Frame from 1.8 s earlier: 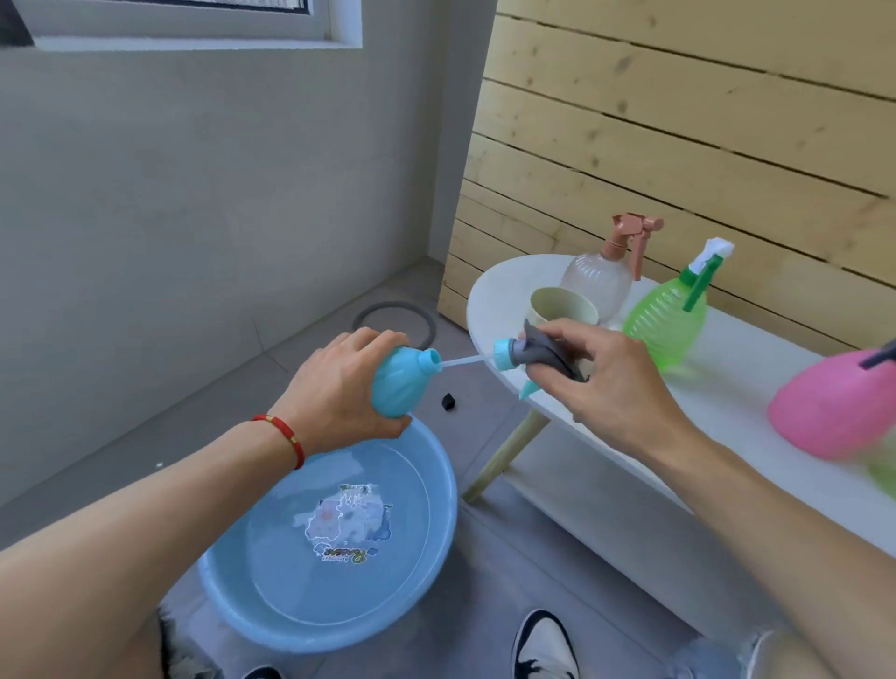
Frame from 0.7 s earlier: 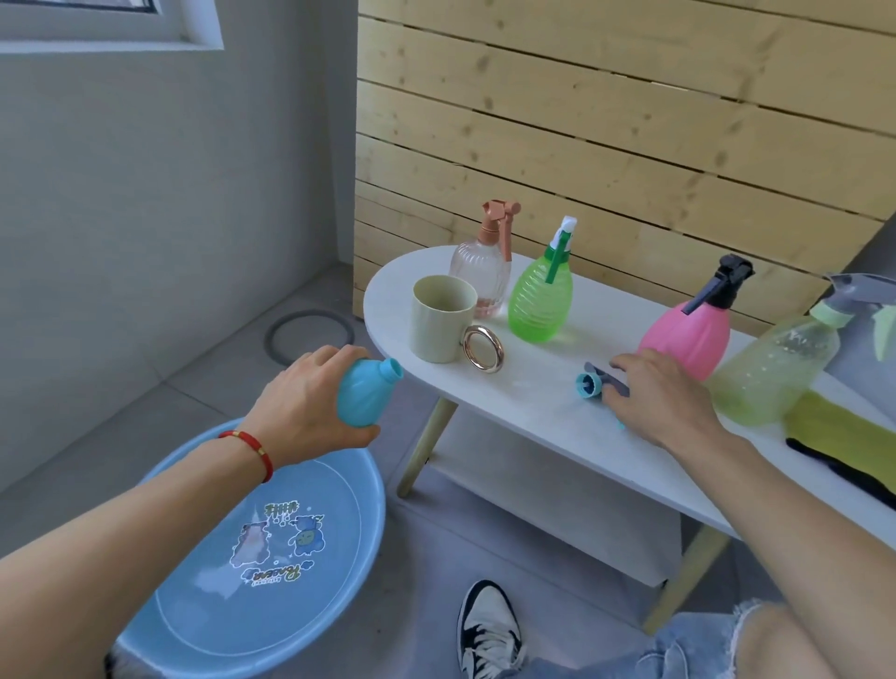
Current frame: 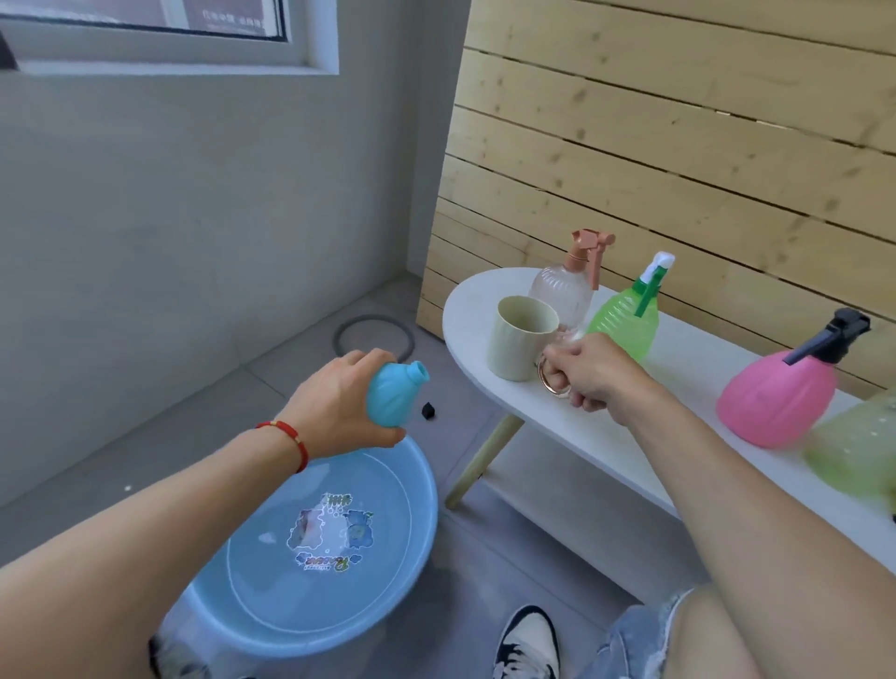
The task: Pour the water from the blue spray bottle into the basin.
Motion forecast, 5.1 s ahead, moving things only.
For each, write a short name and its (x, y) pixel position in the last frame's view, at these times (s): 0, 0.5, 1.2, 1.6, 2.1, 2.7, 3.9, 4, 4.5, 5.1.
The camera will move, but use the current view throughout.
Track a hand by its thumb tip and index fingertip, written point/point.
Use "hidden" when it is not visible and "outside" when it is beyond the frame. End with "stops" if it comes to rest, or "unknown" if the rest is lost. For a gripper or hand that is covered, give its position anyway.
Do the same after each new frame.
blue spray bottle body: (392, 395) (235, 455) (252, 476) (233, 469) (226, 459) (275, 438) (283, 451) stops
cream mug with ring handle: (522, 337) (343, 395) (364, 495) (319, 519) (320, 402) (330, 368) (330, 360) (329, 359) (331, 353) (331, 344)
left hand: (402, 435)/(396, 372) (273, 467)/(260, 421) (284, 487)/(279, 437) (269, 481)/(255, 439) (265, 470)/(254, 423) (298, 450)/(291, 398) (305, 460)/(301, 407) (308, 460)/(302, 406) (311, 461)/(304, 407) (311, 460)/(304, 413)
right hand: (552, 353)/(549, 371) (389, 393)/(398, 408) (384, 525)/(375, 525) (345, 517)/(342, 539) (366, 388)/(372, 415) (376, 353)/(385, 386) (365, 347)/(386, 376) (366, 345)/(386, 374) (362, 342)/(388, 367) (365, 342)/(384, 363)

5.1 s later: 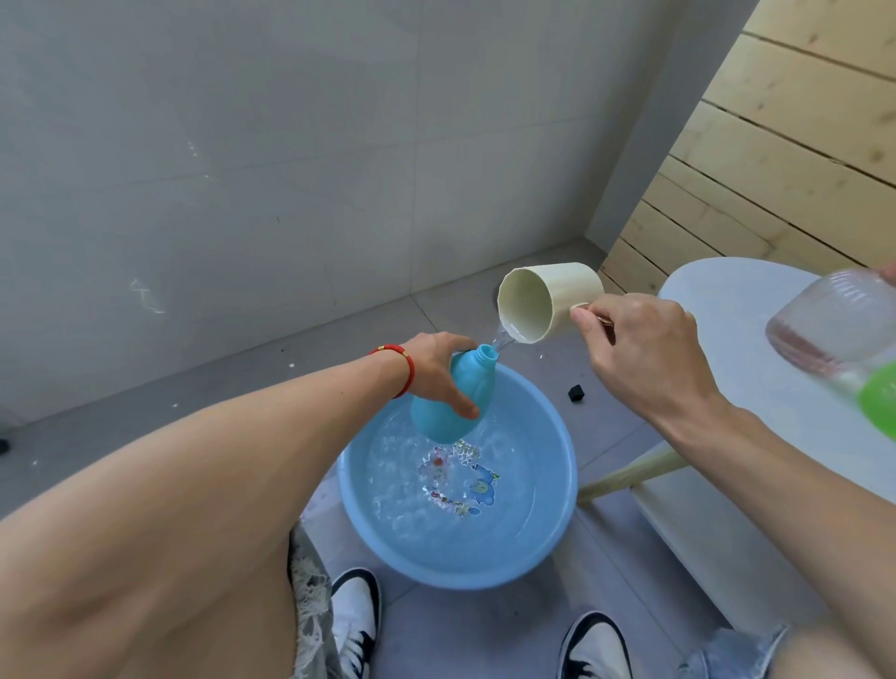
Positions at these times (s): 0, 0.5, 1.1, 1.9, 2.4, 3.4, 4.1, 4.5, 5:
blue spray bottle body: (455, 396) (457, 395) (456, 393) (420, 382) (413, 376) (436, 376) (442, 385) stops
cream mug with ring handle: (549, 301) (545, 292) (524, 284) (500, 447) (436, 460) (510, 318) (518, 317) (521, 310) (525, 305)
left hand: (478, 412)/(477, 361) (481, 410)/(481, 356) (484, 406)/(482, 356) (445, 395)/(436, 356) (441, 389)/(433, 344) (458, 394)/(454, 342) (463, 402)/(462, 352) stops
right hand: (582, 308)/(596, 339) (579, 306)/(588, 329) (560, 307)/(581, 328) (509, 483)/(499, 481) (458, 470)/(451, 485) (552, 309)/(554, 345) (558, 311)/(578, 344) (554, 304)/(578, 344) (553, 302)/(563, 329)

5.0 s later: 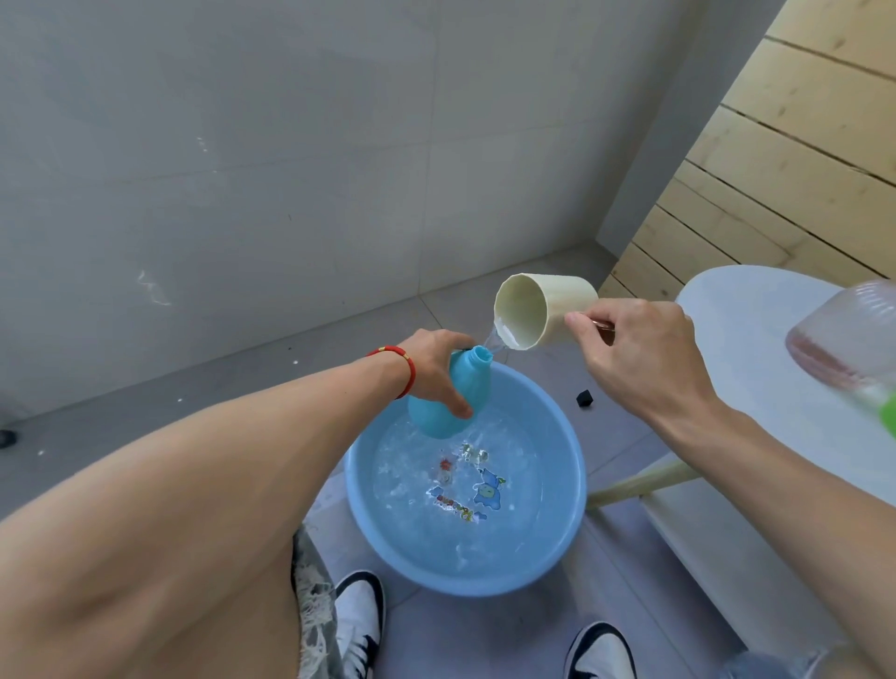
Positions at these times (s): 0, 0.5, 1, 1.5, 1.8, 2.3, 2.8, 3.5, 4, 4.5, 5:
blue spray bottle body: (452, 393) (453, 394) (456, 393) (455, 394) (448, 389) (439, 381) (419, 379) (438, 394) (450, 400) stops
cream mug with ring handle: (543, 311) (544, 301) (536, 291) (537, 300) (513, 431) (466, 470) (497, 404) (527, 342) (532, 331) (536, 324) (539, 319)
left hand: (472, 413)/(474, 354) (475, 412)/(477, 353) (477, 410)/(478, 354) (478, 410)/(479, 351) (473, 402)/(470, 349) (465, 394)/(458, 353) (447, 394)/(439, 340) (465, 411)/(465, 365) (474, 421)/(473, 374) stops
right hand: (573, 309)/(581, 336) (573, 309)/(578, 329) (567, 311)/(583, 332) (563, 320)/(580, 348) (532, 440)/(535, 435) (476, 491)/(475, 512) (537, 404)/(531, 429) (573, 339)/(571, 373) (573, 328)/(589, 364) (566, 325)/(593, 362) (567, 325)/(581, 354)

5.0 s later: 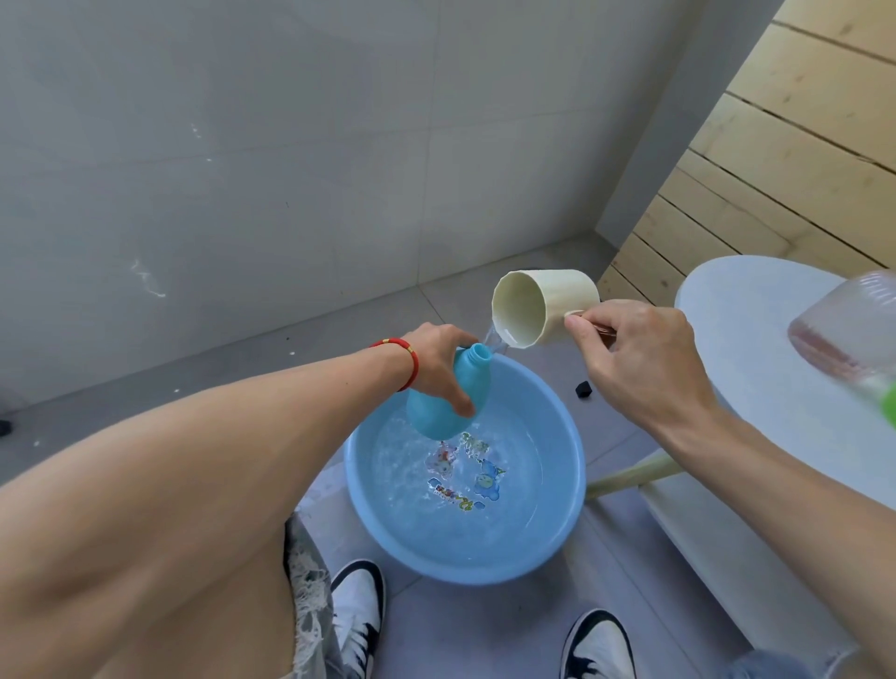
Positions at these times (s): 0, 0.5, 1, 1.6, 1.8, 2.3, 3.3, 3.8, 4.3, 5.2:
blue spray bottle body: (451, 393) (451, 393) (452, 390) (446, 388) (444, 388) (446, 379) (538, 362) (578, 385) (596, 398) (534, 387)
grey and blue spray head: hidden hidden hidden hidden hidden hidden outside outside outside (789, 270)
cream mug with ring handle: (543, 308) (538, 305) (534, 302) (526, 371) (529, 369) (543, 348) (810, 351) (813, 337) stops
left hand: (475, 413)/(477, 363) (475, 412)/(477, 365) (477, 411)/(478, 360) (471, 406)/(472, 362) (469, 407)/(467, 364) (473, 397)/(471, 356) (562, 379)/(556, 335) (601, 404)/(603, 354) (621, 418)/(624, 363) (567, 412)/(558, 361)
right hand: (571, 313)/(585, 344) (568, 317)/(573, 334) (567, 315)/(570, 339) (556, 365)/(556, 399) (557, 412)/(561, 416) (602, 401)/(599, 409) (869, 385)/(818, 398) outside outside (721, 310)/(749, 234)

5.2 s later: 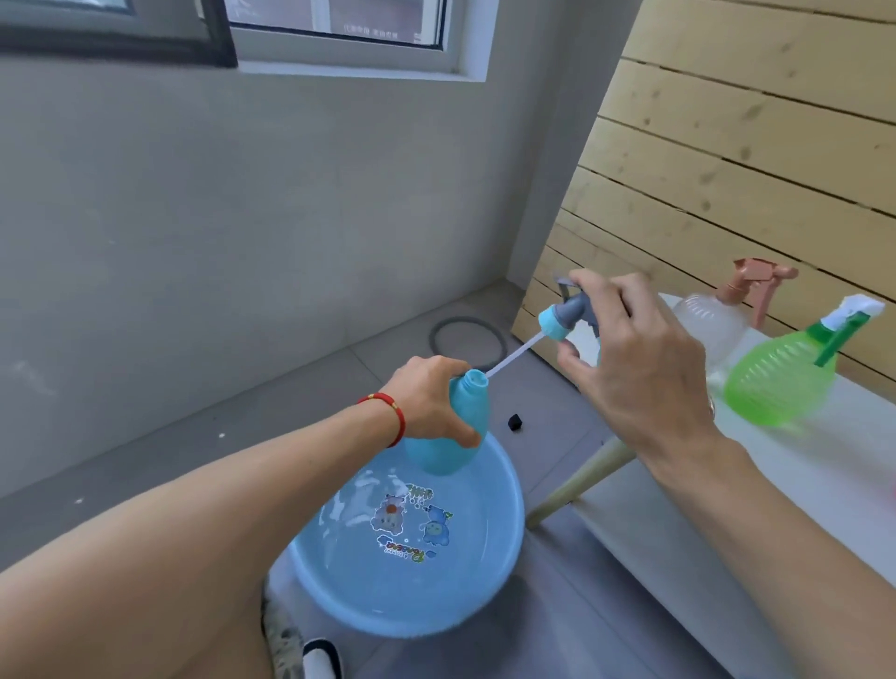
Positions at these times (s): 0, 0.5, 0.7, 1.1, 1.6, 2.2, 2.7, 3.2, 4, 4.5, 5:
blue spray bottle body: (452, 424) (446, 411) (439, 408) (433, 408) (428, 401) (443, 398) (434, 397) (428, 403) (437, 413) (461, 394) (755, 406)
grey and blue spray head: (574, 311) (467, 347) (461, 344) (449, 352) (439, 340) (459, 316) (468, 343) (464, 349) (472, 356) (489, 318) outside
left hand: (482, 440)/(471, 398) (472, 424)/(452, 389) (464, 418)/(445, 388) (458, 417)/(444, 380) (453, 410)/(435, 378) (464, 404)/(457, 371) (461, 406)/(456, 369) (452, 415)/(442, 388) (466, 423)/(454, 385) (492, 397)/(485, 371) (874, 423)/(821, 368)
right hand: (575, 339)/(578, 281) (478, 360)/(457, 334) (465, 358)/(455, 341) (444, 340)/(465, 355) (455, 323)/(453, 353) (461, 282)/(487, 333) (457, 314)/(460, 311) (471, 385)/(433, 349) (452, 380)/(452, 359) (529, 367)/(521, 317) (868, 413)/(845, 401)

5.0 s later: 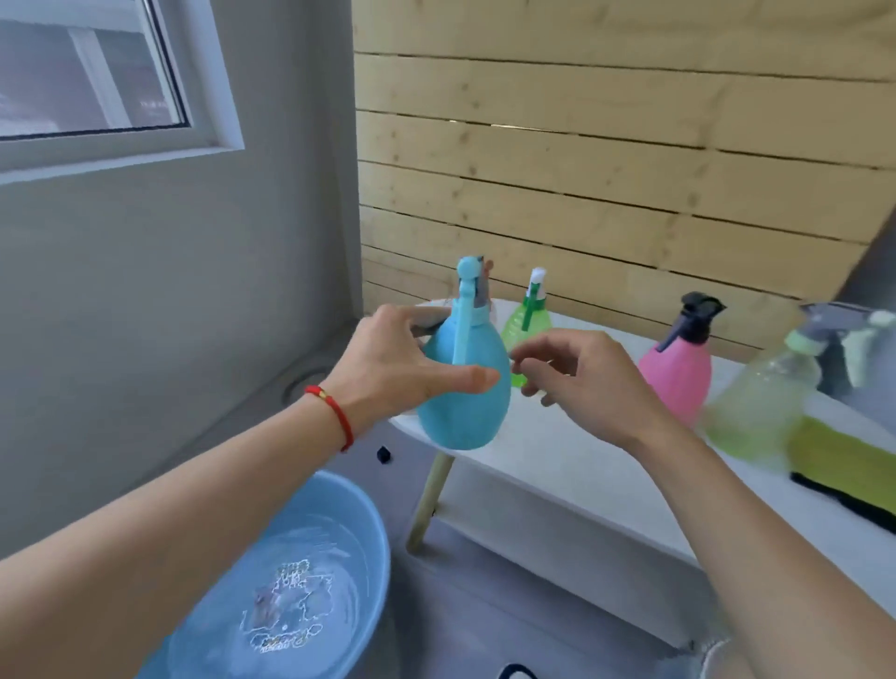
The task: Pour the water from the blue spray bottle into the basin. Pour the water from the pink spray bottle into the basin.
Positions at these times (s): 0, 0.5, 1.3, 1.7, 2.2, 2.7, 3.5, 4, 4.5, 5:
blue spray bottle body: (465, 384) (594, 380) (595, 366) stops
grey and blue spray head: (473, 283) (622, 311) (618, 301) stops
pink spray bottle body: (675, 379) (675, 379) (660, 402) (504, 452) (256, 454) (238, 467) (232, 441) (282, 438) (350, 435) (338, 436)
black spray head: (696, 316) (696, 316) (696, 330) (530, 350) (305, 434) (257, 431) (264, 397) (357, 378) (619, 443) (581, 431)
left hand: (496, 376)/(476, 341) (634, 372)/(604, 348) (581, 396)/(573, 346) (537, 466)/(510, 393) (243, 507)/(231, 416) (217, 513)/(214, 431) (223, 483)/(200, 411) (274, 485)/(264, 405) (354, 483)/(349, 406) (345, 484)/(338, 408)
right hand: (530, 362)/(512, 358) (684, 389)/(678, 397) (673, 375)/(698, 360) (513, 423)/(516, 383) (265, 415)/(294, 437) (262, 459)/(241, 437) (266, 396)/(251, 374) (378, 390)/(357, 370) (622, 446)/(611, 446) (596, 423)/(613, 432)

